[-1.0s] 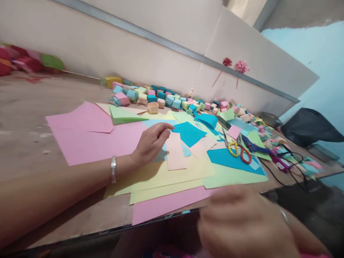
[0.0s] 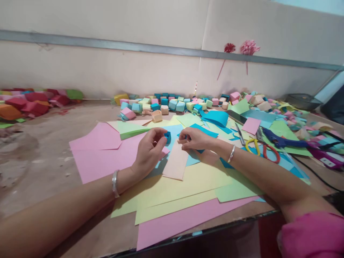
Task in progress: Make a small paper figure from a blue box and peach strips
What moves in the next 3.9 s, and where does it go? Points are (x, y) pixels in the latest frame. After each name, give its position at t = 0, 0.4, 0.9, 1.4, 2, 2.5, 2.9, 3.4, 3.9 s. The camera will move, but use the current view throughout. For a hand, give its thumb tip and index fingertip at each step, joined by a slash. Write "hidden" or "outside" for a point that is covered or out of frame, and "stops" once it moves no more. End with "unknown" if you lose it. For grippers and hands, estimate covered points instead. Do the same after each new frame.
peach paper strip: (177, 159) (174, 138) (175, 151) (174, 155) (174, 158) stops
left hand: (166, 139)/(166, 134) (171, 140)/(166, 133) (160, 156)/(159, 162) (162, 164)/(162, 169) (162, 162)/(160, 169) (160, 161)/(155, 168) (161, 162)/(154, 169) (161, 160)/(157, 167) (163, 165)/(157, 170)
right hand: (183, 148)/(181, 143) (186, 126)/(185, 128) (192, 146)/(191, 152) (189, 159)/(190, 162) (185, 159)/(192, 163) (186, 158)/(197, 161) (185, 158)/(197, 161) (186, 157)/(188, 159) (188, 160)/(190, 162)

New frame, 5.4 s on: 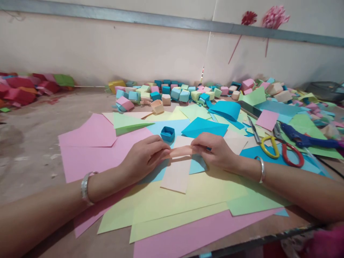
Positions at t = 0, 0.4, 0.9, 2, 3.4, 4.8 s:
peach paper strip: (181, 151) (180, 159) (180, 158) (182, 156) (185, 157) (175, 158)
left hand: (169, 151)/(169, 154) (168, 155)/(167, 163) (169, 157)/(168, 161) (176, 160)/(181, 162) (175, 159)/(181, 161) (166, 161)/(166, 169)
right hand: (195, 147)/(192, 151) (193, 153)/(192, 157) (192, 150)/(195, 155) (195, 149)/(197, 154) (190, 176)/(208, 170) (189, 181)/(192, 169)

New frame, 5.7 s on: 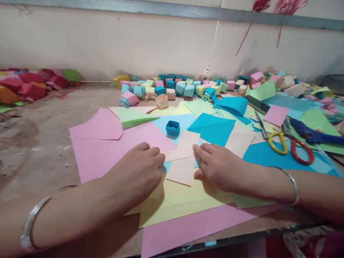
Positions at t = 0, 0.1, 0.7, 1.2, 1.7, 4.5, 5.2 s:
peach paper strip: (181, 153) (181, 153) (181, 152) (183, 146) (182, 140) (177, 149) (178, 150)
left hand: (151, 173)/(151, 180) (146, 171)/(145, 182) (171, 159)/(173, 153) (169, 146)/(175, 147) (164, 140)/(173, 137) (161, 161)/(157, 171) (184, 154)/(192, 156)
right hand: (194, 174)/(200, 166) (194, 173)/(200, 166) (195, 152)/(190, 143) (199, 145)/(198, 150) (202, 142)/(198, 143) (199, 143)/(190, 142) (198, 178)/(185, 172)

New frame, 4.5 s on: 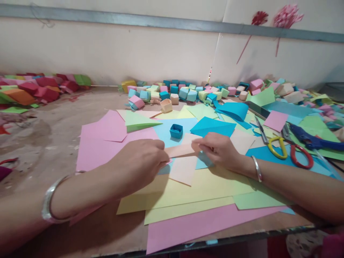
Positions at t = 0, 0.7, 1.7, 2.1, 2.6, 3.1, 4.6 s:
peach paper strip: (180, 150) (182, 151) (184, 160) (185, 159) (188, 155) (188, 155) (191, 153)
left hand: (165, 161)/(161, 171) (188, 155)/(195, 157) (174, 159)/(172, 163) (173, 170)/(169, 175) (173, 164)/(168, 170) (177, 161)/(168, 171) (173, 162)/(164, 171)
right hand: (201, 145)/(193, 144) (200, 177)/(189, 171) (195, 162)/(195, 165) (197, 160)/(200, 164) (200, 154)/(204, 158) (202, 154)/(208, 158) (209, 150)/(209, 154)

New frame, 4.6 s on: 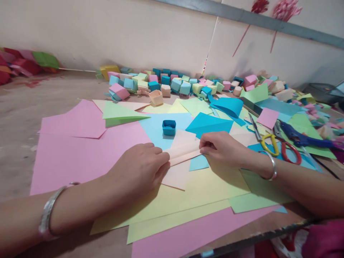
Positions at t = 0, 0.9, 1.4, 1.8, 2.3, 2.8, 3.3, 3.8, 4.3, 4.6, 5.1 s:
peach paper strip: (184, 153) (185, 152) (186, 153) (185, 152) (185, 153) (184, 153) (181, 153) (178, 155) (175, 156) (176, 155) (187, 137)
left hand: (163, 163)/(153, 175) (164, 162)/(163, 167) unknown
right hand: (204, 149)/(204, 153) (203, 148)/(204, 151) (200, 165)/(196, 166) (202, 165)/(199, 167) (220, 157)/(219, 167) (205, 164)/(202, 169) (204, 165)/(202, 167) (191, 170)/(187, 168) (199, 165)/(200, 170) (199, 162)/(198, 166) (201, 142)/(201, 143)

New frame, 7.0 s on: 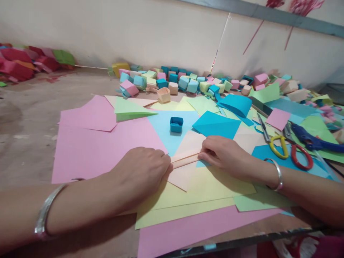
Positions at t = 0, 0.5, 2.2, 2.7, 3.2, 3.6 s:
right hand: (201, 154)/(209, 158) (199, 155)/(210, 157) (216, 166)/(217, 175) (214, 165)/(216, 174) (206, 158)/(203, 161) (201, 153)/(199, 157)

